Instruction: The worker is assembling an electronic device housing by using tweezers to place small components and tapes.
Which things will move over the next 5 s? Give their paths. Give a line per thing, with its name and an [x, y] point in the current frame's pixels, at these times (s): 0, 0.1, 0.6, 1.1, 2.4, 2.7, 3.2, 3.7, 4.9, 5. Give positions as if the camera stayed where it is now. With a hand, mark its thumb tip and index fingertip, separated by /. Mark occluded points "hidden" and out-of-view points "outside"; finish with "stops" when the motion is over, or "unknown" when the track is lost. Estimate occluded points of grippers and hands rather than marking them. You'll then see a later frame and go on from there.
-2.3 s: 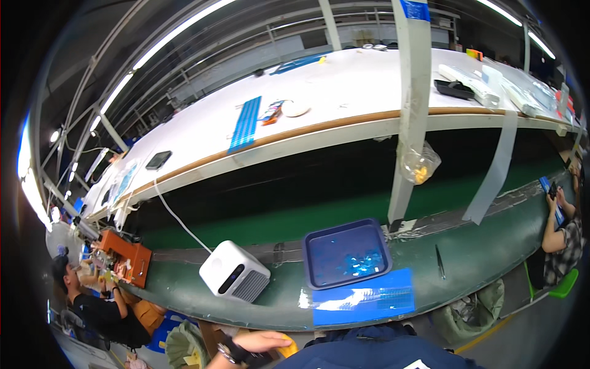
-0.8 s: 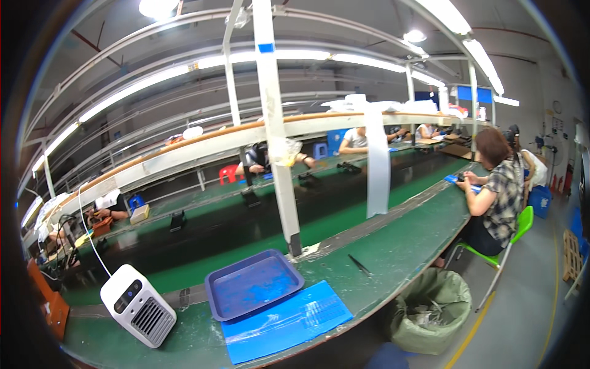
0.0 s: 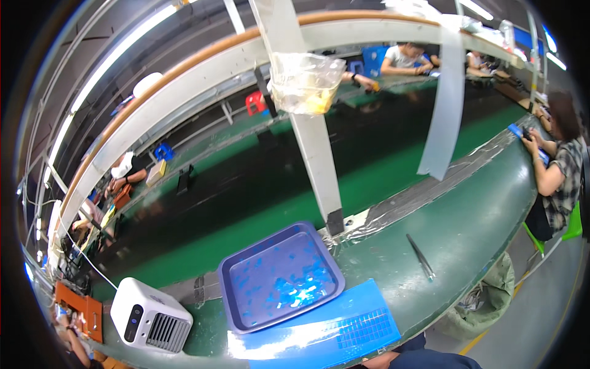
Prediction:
right hand: [302, 361]/[298, 358] [313, 348]/[309, 344] [403, 332]/[408, 331] [473, 314]/[473, 318] [268, 351]/[273, 344] [274, 362]/[279, 352] [275, 358]/[279, 350] [266, 356]/[266, 347] [189, 322]/[169, 297] [191, 323]/[169, 297]

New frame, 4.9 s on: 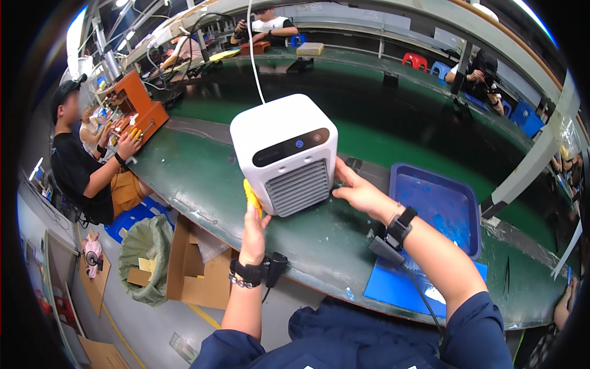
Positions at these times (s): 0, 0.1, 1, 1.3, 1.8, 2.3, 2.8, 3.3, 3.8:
white mini air cooler: [286, 155] [286, 155] [325, 164] [328, 164] [326, 165] [326, 165] [326, 165] [327, 162] [315, 162]
left hand: [247, 205]/[257, 189] [249, 205]/[258, 188] [296, 216]/[295, 197] [304, 215]/[304, 194] [272, 250]/[277, 227] [346, 258]/[363, 267] [238, 177]/[218, 152] [297, 182]/[264, 132] [278, 174]/[241, 123]
right hand: [336, 194]/[330, 154] [338, 198]/[330, 155] [378, 207]/[366, 163] [377, 211]/[366, 163] [485, 270]/[482, 244] [513, 298]/[512, 292] [517, 281]/[515, 280] [520, 289]/[518, 287] [517, 290]/[515, 290]

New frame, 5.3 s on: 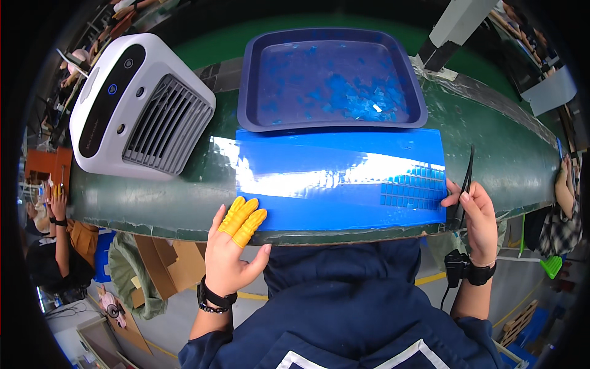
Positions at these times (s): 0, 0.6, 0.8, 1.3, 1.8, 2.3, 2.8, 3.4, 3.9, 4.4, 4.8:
black tweezers: [466, 184] [483, 193] [479, 206] [475, 196] [461, 133] [416, 81] [432, 72] [508, 96] [509, 111] [509, 137] [506, 172]
black plastic device housing: hidden hidden hidden hidden hidden hidden hidden [494, 55] [487, 66] [492, 76] [413, 166]
left hand: [264, 244]/[264, 214] [207, 203]/[189, 179] [225, 201]/[214, 178] [238, 203]/[234, 181] [263, 213]/[262, 192] [262, 209]/[261, 189] [262, 211]/[261, 191] [261, 218]/[256, 199] [256, 222]/[251, 194] [261, 222]/[251, 201] [358, 221]/[398, 186]
right hand: [463, 192]/[463, 200] [491, 196]/[477, 176] [483, 204]/[478, 201] [476, 195]/[470, 190] [466, 135]/[460, 126] [404, 101]/[407, 100] [421, 66]/[400, 67] [505, 87]/[500, 82] [490, 80]/[502, 81] [504, 109]/[522, 108] [458, 226]/[496, 193]

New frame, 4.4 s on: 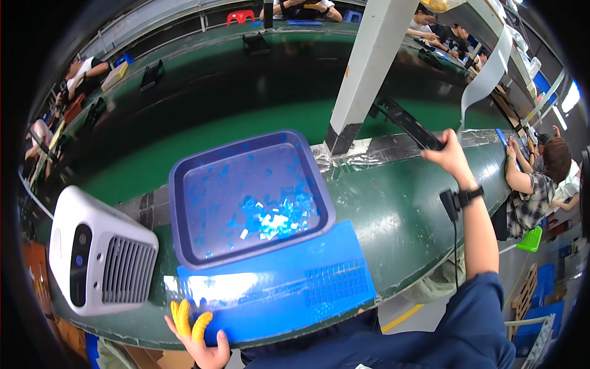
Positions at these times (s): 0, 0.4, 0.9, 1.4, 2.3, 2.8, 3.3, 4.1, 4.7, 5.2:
black tweezers: [422, 205] [412, 253] [383, 299] [365, 292] [355, 282] [347, 301] [348, 277] [323, 277] stops
black plastic device housing: [407, 125] [310, 292] [251, 260] [272, 277] [266, 283] [265, 285] [267, 287] [289, 295] stops
small blue sticker: hidden hidden hidden hidden hidden [306, 314] [305, 292] [278, 304] stops
left hand: [220, 332]/[208, 318] [284, 330]/[302, 307] [227, 258]/[240, 239] [261, 273]/[265, 260] [244, 271]/[253, 258] [244, 278]/[252, 261] [244, 279]/[252, 262] [295, 330]/[269, 257] [294, 334]/[264, 255] [287, 324]/[265, 254]
right hand: [426, 153]/[445, 140] [379, 306]/[406, 275] [419, 290]/[377, 287] [360, 295]/[365, 282] [351, 283]/[360, 272] [337, 308]/[345, 297] [338, 279]/[349, 267] [322, 274]/[335, 258] [312, 279]/[327, 261] [312, 279]/[326, 263]

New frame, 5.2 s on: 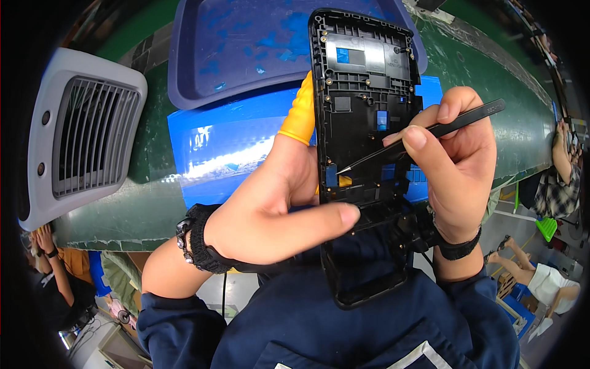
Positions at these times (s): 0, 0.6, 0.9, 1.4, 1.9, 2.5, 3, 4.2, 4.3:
black tweezers: [421, 137] [465, 125] [397, 138] [391, 146] [424, 30] [435, 31] [444, 30] [443, 36] [442, 36]
black plastic device housing: [365, 155] [347, 173] [316, 229] [318, 231] [328, 231] hidden [120, 0] stops
small blue sticker: [331, 175] [315, 199] [304, 214] [310, 217] hidden hidden hidden hidden hidden
left hand: [357, 213]/[329, 72] [323, 167]/[322, 87] [292, 273]/[346, 160] [298, 265]/[356, 168] [305, 271]/[367, 180] unknown
right hand: [411, 132]/[438, 110] [481, 127]/[497, 99] [379, 161]/[412, 99] [376, 162]/[408, 111] [416, 35]/[428, 24] [437, 29]/[443, 28] [444, 28]/[448, 27] [444, 30]/[446, 32] [444, 30]/[446, 32]

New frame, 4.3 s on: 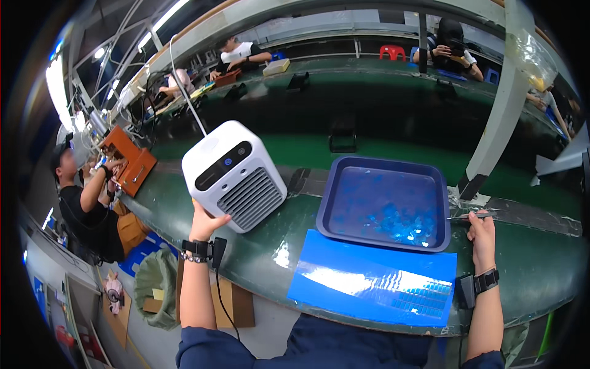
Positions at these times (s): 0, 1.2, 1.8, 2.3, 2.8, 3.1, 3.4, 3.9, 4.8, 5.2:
black tweezers: [471, 217] [471, 215] [470, 215] [473, 213] [471, 212] [471, 213] [471, 213] [470, 214] [447, 267] [451, 266]
clear sheet of blue stickers: [373, 287] [373, 287] [373, 287] [373, 287] [363, 279] [363, 280] [357, 279] [352, 281] [345, 282] [349, 280]
left hand: [231, 217]/[207, 184] [228, 200]/[205, 192] [239, 232]/[221, 211] [242, 254]/[238, 237] [297, 303]/[294, 266] [290, 294]/[286, 268] [274, 288]/[263, 271] [316, 322]/[330, 287] [362, 317]/[374, 287] [308, 315]/[321, 268]
right hand: [472, 213]/[476, 213] [473, 211]/[476, 211] [472, 212]/[474, 211] [474, 209]/[474, 209] [473, 208]/[471, 208] [473, 208]/[471, 210] [472, 208]/[466, 213] [471, 208]/[468, 213] [449, 274]/[446, 261] [452, 276]/[449, 261]

